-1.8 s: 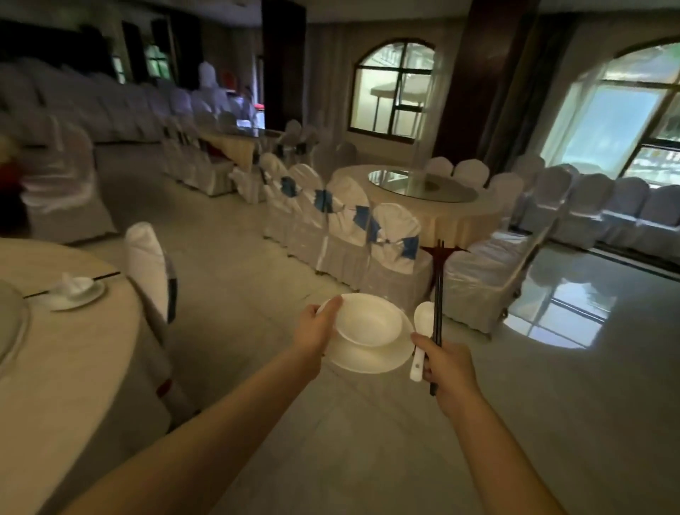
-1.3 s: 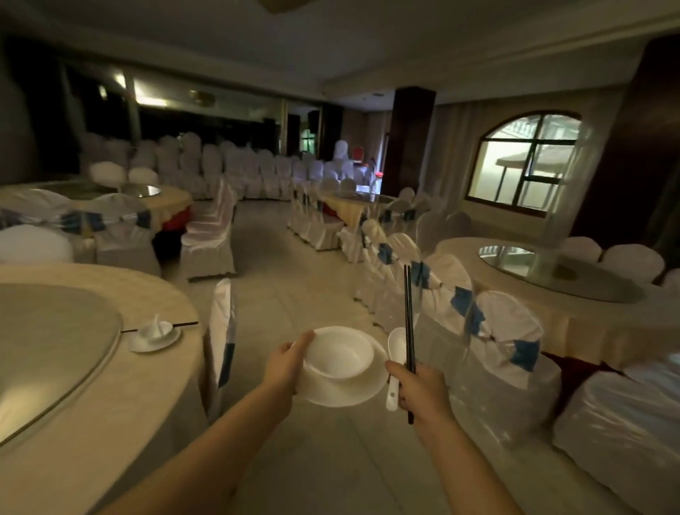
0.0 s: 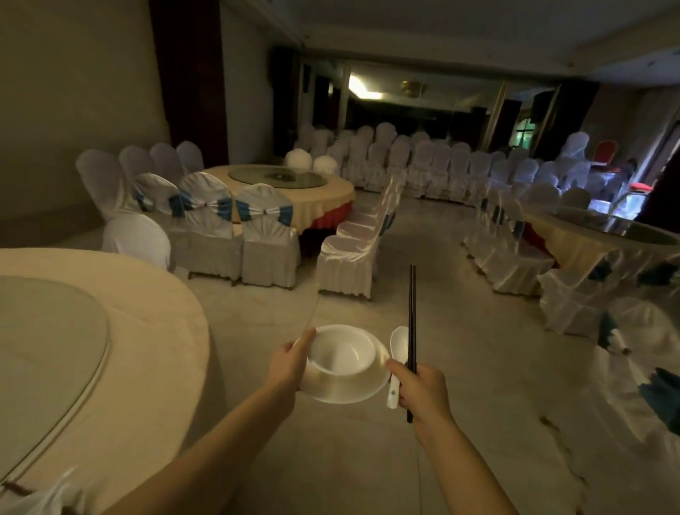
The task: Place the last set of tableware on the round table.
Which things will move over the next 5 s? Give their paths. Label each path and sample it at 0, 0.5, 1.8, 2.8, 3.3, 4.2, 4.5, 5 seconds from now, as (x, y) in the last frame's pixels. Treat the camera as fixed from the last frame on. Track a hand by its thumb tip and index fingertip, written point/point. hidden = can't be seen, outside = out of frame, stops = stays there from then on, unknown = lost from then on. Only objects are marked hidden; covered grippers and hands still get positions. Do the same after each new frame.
white plate: (342, 379) (320, 270) (193, 187) (100, 199) (109, 219) (97, 253) stops
small white bowl: (341, 350) (315, 256) (184, 180) (84, 202) (100, 228) (93, 262) stops
white ceramic spoon: (397, 361) (348, 254) (205, 170) (76, 199) (81, 229) (75, 265) (61, 256) (81, 255)
pair of black chopsticks: (411, 343) (355, 242) (204, 165) (63, 191) (64, 223) (58, 264) (51, 253) (57, 247)
left hand: (312, 327)/(310, 342) (298, 242)/(296, 254) (175, 169)/(172, 179) (82, 200)/(78, 212) (102, 232)/(102, 240) (96, 267)/(102, 275) (97, 264)/(99, 273) (103, 263)/(104, 269)
right hand: (388, 365)/(390, 380) (344, 256)/(347, 264) (204, 174)/(207, 178) (81, 198)/(86, 203) (86, 227)/(90, 226) (79, 263)/(83, 259) (67, 253)/(71, 257) (78, 245)/(80, 250)

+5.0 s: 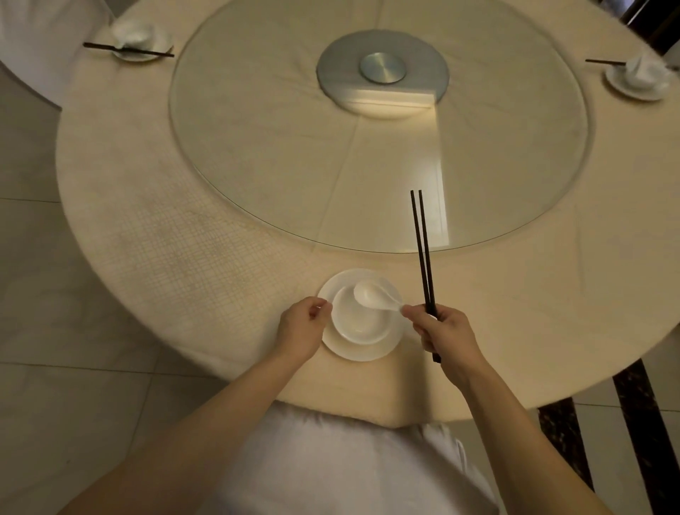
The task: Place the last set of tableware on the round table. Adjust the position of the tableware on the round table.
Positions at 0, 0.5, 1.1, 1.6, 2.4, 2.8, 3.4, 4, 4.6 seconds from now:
white ceramic spoon: (380, 299) (375, 316) stops
pair of black chopsticks: (426, 276) (413, 285) (453, 305) (455, 325) (392, 323) (390, 322) (389, 322) (387, 331) (387, 331)
left hand: (326, 303)/(326, 303) (329, 313)/(332, 310) (321, 322)/(315, 345) (427, 402)/(433, 394) (387, 396)/(389, 401) (387, 394)/(386, 395) (387, 394)/(385, 398) (350, 376)/(345, 386) (331, 228)/(308, 201)
right hand: (405, 309)/(410, 323) (394, 316)/(406, 324) (450, 315)/(428, 333) (434, 352)/(421, 364) (387, 360)/(386, 371) (387, 357)/(387, 365) (386, 360)/(387, 365) (410, 357)/(414, 375) (436, 234)/(458, 205)

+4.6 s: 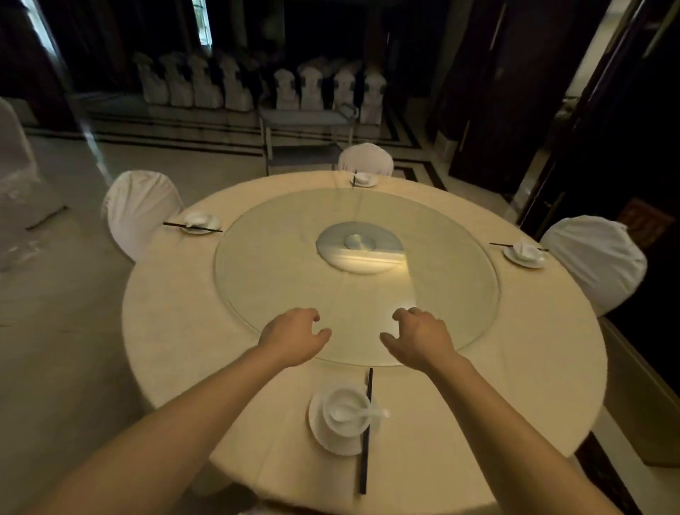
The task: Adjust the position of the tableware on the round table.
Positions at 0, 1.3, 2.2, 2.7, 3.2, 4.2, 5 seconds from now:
left hand: (330, 327)/(317, 315) (313, 382)/(306, 375) (322, 392)/(322, 401) (326, 395)/(326, 411) (326, 400)/(316, 392) (179, 294)/(168, 269) outside
right hand: (384, 332)/(396, 319) (384, 392)/(394, 381) (386, 400)/(382, 417) (389, 404)/(386, 413) (393, 406)/(403, 406) (257, 279)/(278, 251) outside

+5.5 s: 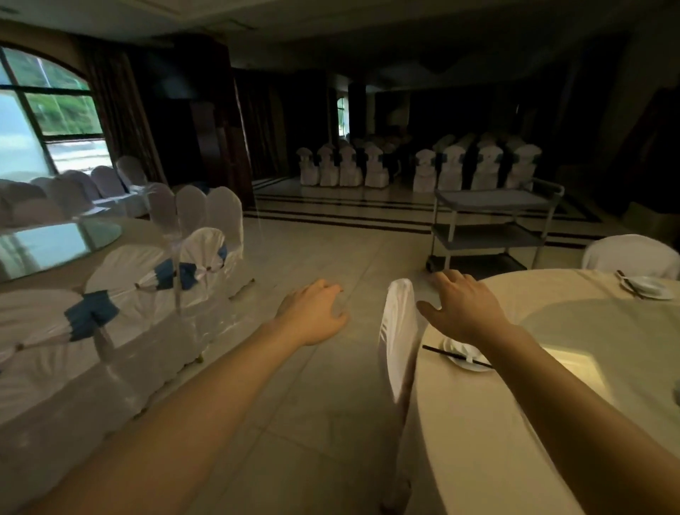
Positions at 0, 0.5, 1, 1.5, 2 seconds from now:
left hand: (350, 312)/(341, 286) (392, 247)/(396, 233) (442, 240)/(457, 232) (486, 241)/(503, 237) (499, 257)/(516, 257)
right hand: (414, 307)/(427, 280) (433, 252)/(453, 238) (479, 264)/(510, 263) (517, 274)/(551, 278) (506, 276)/(532, 285)

